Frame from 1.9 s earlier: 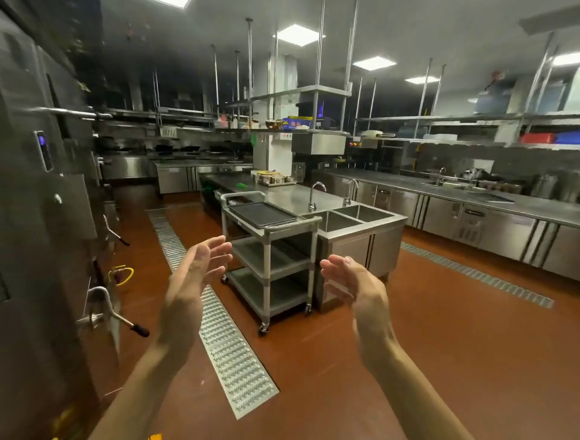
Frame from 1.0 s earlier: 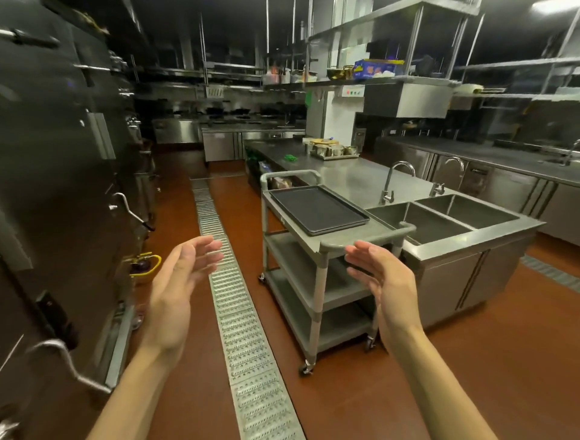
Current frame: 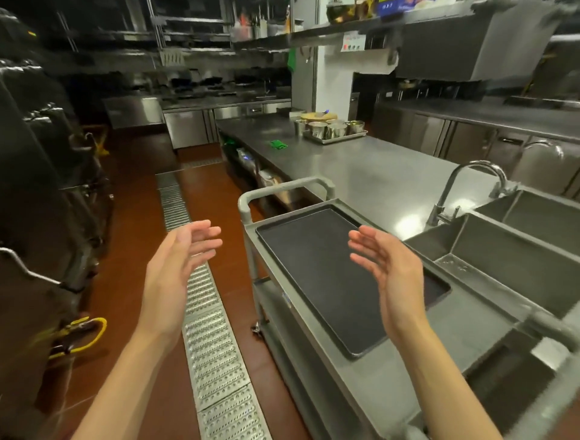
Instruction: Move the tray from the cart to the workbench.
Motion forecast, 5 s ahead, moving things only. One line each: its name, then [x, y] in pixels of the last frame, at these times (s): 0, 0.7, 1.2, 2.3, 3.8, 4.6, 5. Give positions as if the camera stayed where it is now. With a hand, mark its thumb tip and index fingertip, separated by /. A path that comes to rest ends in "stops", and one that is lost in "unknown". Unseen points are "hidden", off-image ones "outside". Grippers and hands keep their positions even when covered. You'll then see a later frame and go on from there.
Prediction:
black baking tray: [343, 270] [343, 270] [343, 270] [335, 259] [289, 167] [258, 140] [286, 142]
left hand: [187, 227]/[212, 222] [299, 187]/[309, 194] [289, 252]/[293, 256] [283, 252]/[282, 253] [233, 165]/[234, 174] [219, 137]/[219, 142] [252, 135]/[252, 138]
right hand: [379, 235]/[358, 228] [366, 226]/[360, 221] [313, 278]/[315, 283] [317, 306]/[312, 291] [286, 192]/[275, 187] [254, 149]/[249, 148] [280, 150]/[275, 146]

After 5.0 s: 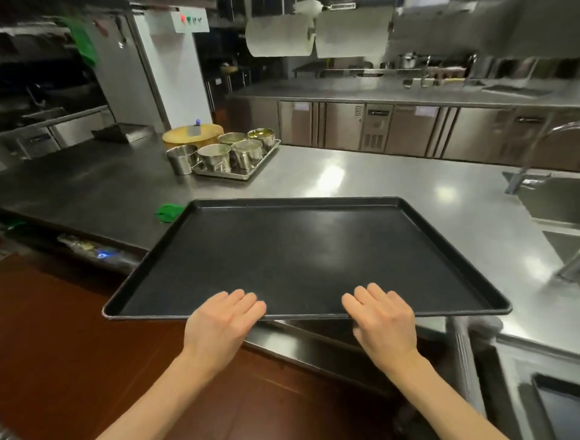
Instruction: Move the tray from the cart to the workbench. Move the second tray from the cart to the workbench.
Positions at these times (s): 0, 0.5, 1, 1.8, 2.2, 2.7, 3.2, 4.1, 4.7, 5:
black baking tray: [302, 252] [310, 222] [316, 219] [312, 233] [314, 248] [313, 249] [313, 248] [405, 279] stops
left hand: [239, 304]/[249, 316] [256, 232]/[264, 237] [271, 221]/[278, 226] [275, 233]/[275, 238] [282, 266]/[275, 265] [286, 267]/[281, 265] [288, 259]/[279, 261] [383, 257]/[395, 262] unknown
right hand: [378, 317]/[360, 313] [345, 257]/[332, 253] [345, 239]/[334, 237] [332, 258]/[325, 252] [314, 285]/[318, 277] [312, 265]/[324, 276] [310, 268]/[322, 275] [509, 344]/[494, 336] unknown

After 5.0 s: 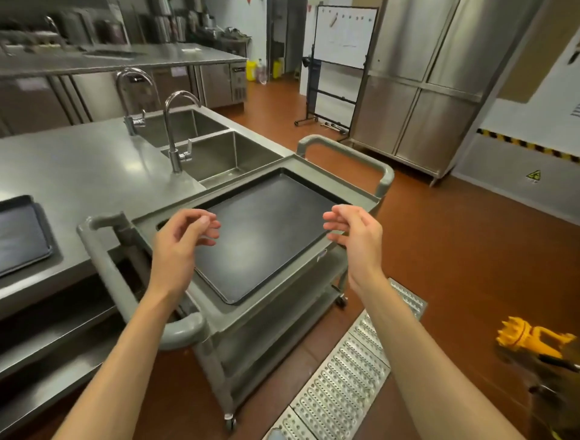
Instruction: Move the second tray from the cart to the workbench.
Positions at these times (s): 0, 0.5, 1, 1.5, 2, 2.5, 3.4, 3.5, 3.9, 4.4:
black baking tray: [258, 229] [258, 229] [258, 229] [262, 225] [262, 215] [259, 213] [188, 213] [162, 228] outside outside
left hand: [205, 218]/[215, 216] [231, 206]/[234, 207] [273, 225]/[270, 235] [307, 253]/[287, 262] [267, 252]/[274, 244] [260, 252]/[262, 229] [239, 253]/[236, 243] [221, 271]/[216, 265] outside outside
right hand: [342, 210]/[331, 213] [306, 189]/[302, 192] [309, 233]/[314, 232] [319, 239]/[316, 237] [316, 223]/[319, 214] [318, 205]/[304, 205] [278, 181]/[267, 192] [265, 187]/[251, 201] [133, 281]/[126, 293] outside

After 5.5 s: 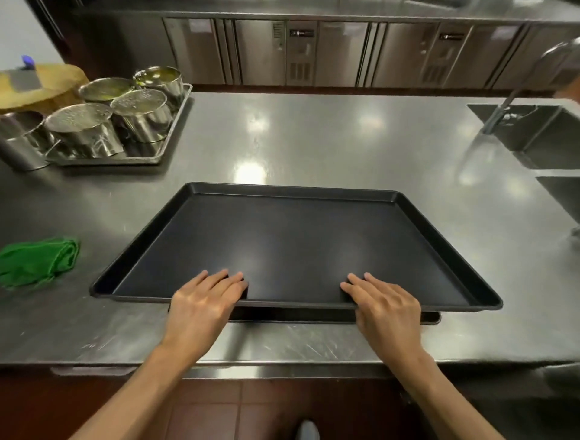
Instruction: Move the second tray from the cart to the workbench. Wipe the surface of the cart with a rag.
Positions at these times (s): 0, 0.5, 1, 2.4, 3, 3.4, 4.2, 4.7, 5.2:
black baking tray: [295, 243] [299, 247] [296, 249] [296, 256] [290, 249] stops
green rag: [38, 261] [38, 261] [38, 261] [38, 261] [38, 261] [38, 261] [38, 261] [38, 261] [27, 258]
left hand: [230, 292]/[243, 283] [239, 282]/[250, 276] [244, 288]/[255, 278] [267, 315]/[260, 296] [229, 268]/[229, 258] outside/[41, 313] unknown
right hand: [359, 291]/[348, 286] [354, 301]/[344, 283] [352, 307]/[343, 283] [336, 317]/[338, 294] [325, 257]/[324, 249] [314, 262]/[290, 257] outside outside [10, 267]/[32, 238]

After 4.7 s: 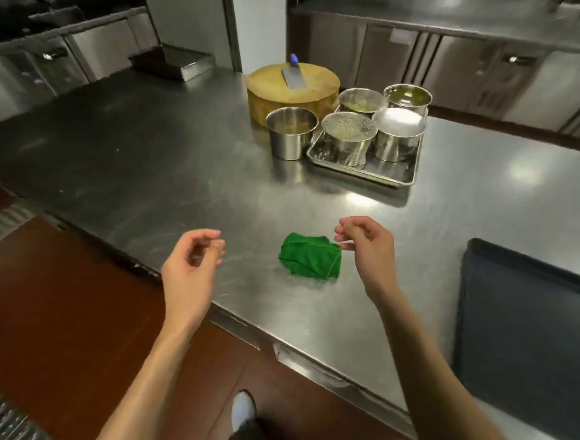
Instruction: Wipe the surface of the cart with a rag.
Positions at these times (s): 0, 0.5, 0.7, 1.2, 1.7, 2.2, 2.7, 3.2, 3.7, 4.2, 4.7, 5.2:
green rag: [310, 256] [303, 254] [310, 260] [338, 256] outside hidden hidden hidden hidden hidden hidden hidden
left hand: [221, 242]/[221, 236] [292, 241]/[297, 224] [299, 267]/[307, 235] [329, 243]/[345, 222] outside unknown
right hand: [345, 228]/[339, 224] [302, 258]/[314, 235] [296, 271]/[313, 237] [324, 253]/[343, 238] outside unknown

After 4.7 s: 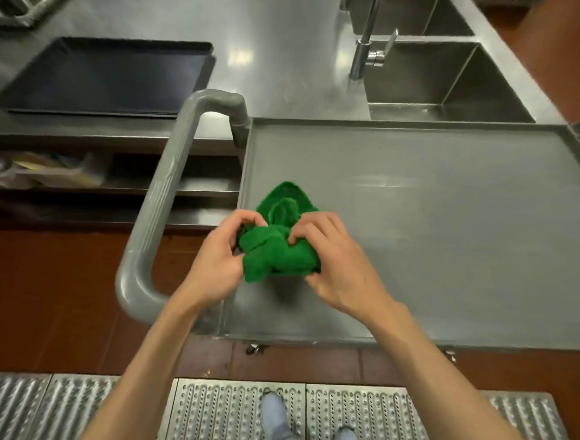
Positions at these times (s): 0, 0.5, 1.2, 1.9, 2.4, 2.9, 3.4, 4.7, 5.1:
green rag: [281, 238] [283, 266] [285, 241] [297, 175] [285, 134] [287, 130] [316, 134] [504, 135] [566, 135]
left hand: [265, 260]/[267, 232] [261, 265]/[269, 252] [268, 239]/[274, 229] [280, 168]/[284, 159] [274, 124]/[273, 115] [281, 122]/[279, 115] [309, 131]/[309, 120] [512, 129]/[504, 125] [579, 128]/[569, 128]
right hand: [305, 272]/[293, 245] [260, 310]/[270, 261] [267, 270]/[272, 240] [288, 182]/[285, 163] [281, 131]/[277, 123] [285, 133]/[282, 121] [315, 141]/[313, 125] [510, 135]/[501, 131] [575, 137]/[563, 133]

